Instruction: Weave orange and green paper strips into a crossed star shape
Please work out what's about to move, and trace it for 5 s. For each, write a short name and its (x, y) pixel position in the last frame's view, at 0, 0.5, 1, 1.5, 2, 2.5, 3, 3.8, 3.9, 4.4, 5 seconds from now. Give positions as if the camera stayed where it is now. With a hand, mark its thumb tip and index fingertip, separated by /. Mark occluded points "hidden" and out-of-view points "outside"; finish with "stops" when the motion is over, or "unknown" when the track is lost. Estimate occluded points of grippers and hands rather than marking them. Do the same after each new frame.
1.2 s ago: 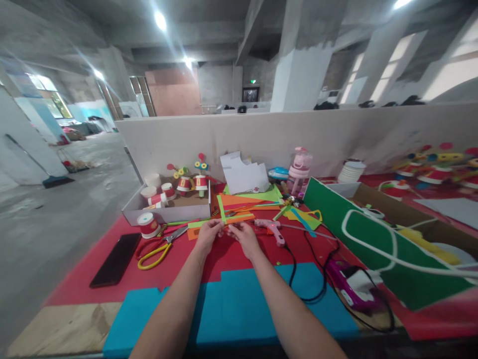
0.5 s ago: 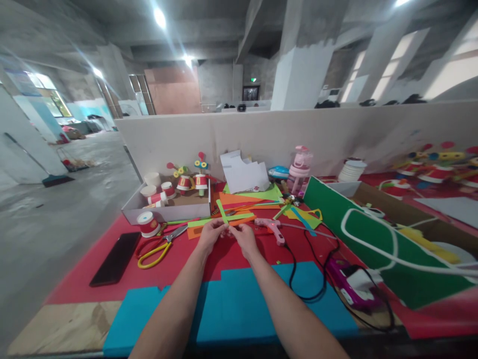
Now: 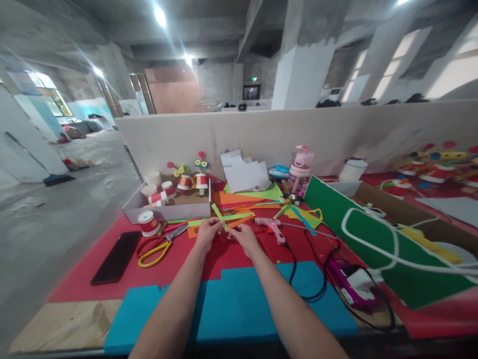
left hand: (225, 221)/(222, 225) (212, 214)/(210, 217) (227, 221)/(226, 224) stops
right hand: (226, 228)/(227, 230) (225, 234)/(227, 235) (231, 222)/(232, 225) (230, 223)/(231, 225) (232, 223)/(234, 223) (229, 225)/(230, 223) stops

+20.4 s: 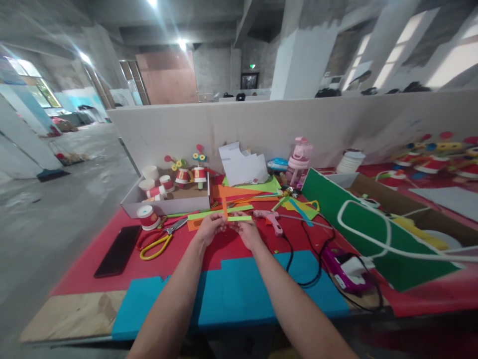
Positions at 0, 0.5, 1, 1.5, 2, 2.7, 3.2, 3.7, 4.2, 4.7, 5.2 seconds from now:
woven orange and green paper strips: (227, 217) (232, 227) (234, 235) (228, 216) stops
left hand: (227, 219)/(224, 220) (231, 229)/(230, 229) (233, 235)/(231, 233) (228, 218)/(225, 219) (228, 219)/(223, 219) (228, 222)/(225, 222) stops
right hand: (235, 217)/(235, 215) (232, 217)/(234, 221) (244, 210)/(245, 214) (230, 218)/(230, 219) (238, 213)/(239, 216) (229, 220)/(230, 221) (229, 219)/(229, 218) (232, 217)/(230, 217) (230, 218)/(230, 215) (230, 218)/(232, 216) (230, 217)/(231, 219)

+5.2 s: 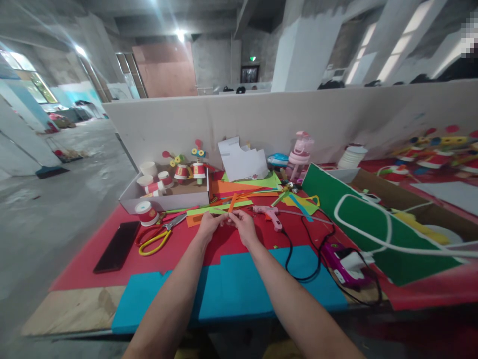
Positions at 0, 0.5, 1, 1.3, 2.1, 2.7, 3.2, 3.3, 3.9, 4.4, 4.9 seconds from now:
left hand: (229, 215)/(227, 217) (229, 215)/(226, 218) (225, 211)/(224, 216) (218, 206)/(217, 210) (228, 212)/(227, 213) (230, 214)/(226, 216) (229, 214)/(226, 216) stops
right hand: (229, 213)/(230, 215) (229, 214)/(230, 213) (230, 213)/(232, 214) (231, 212)/(233, 214) (230, 213)/(232, 213) (230, 212)/(231, 214) (230, 211)/(231, 218) (232, 210)/(233, 216) (229, 212)/(230, 216) (235, 208)/(236, 214) (239, 209)/(241, 210)

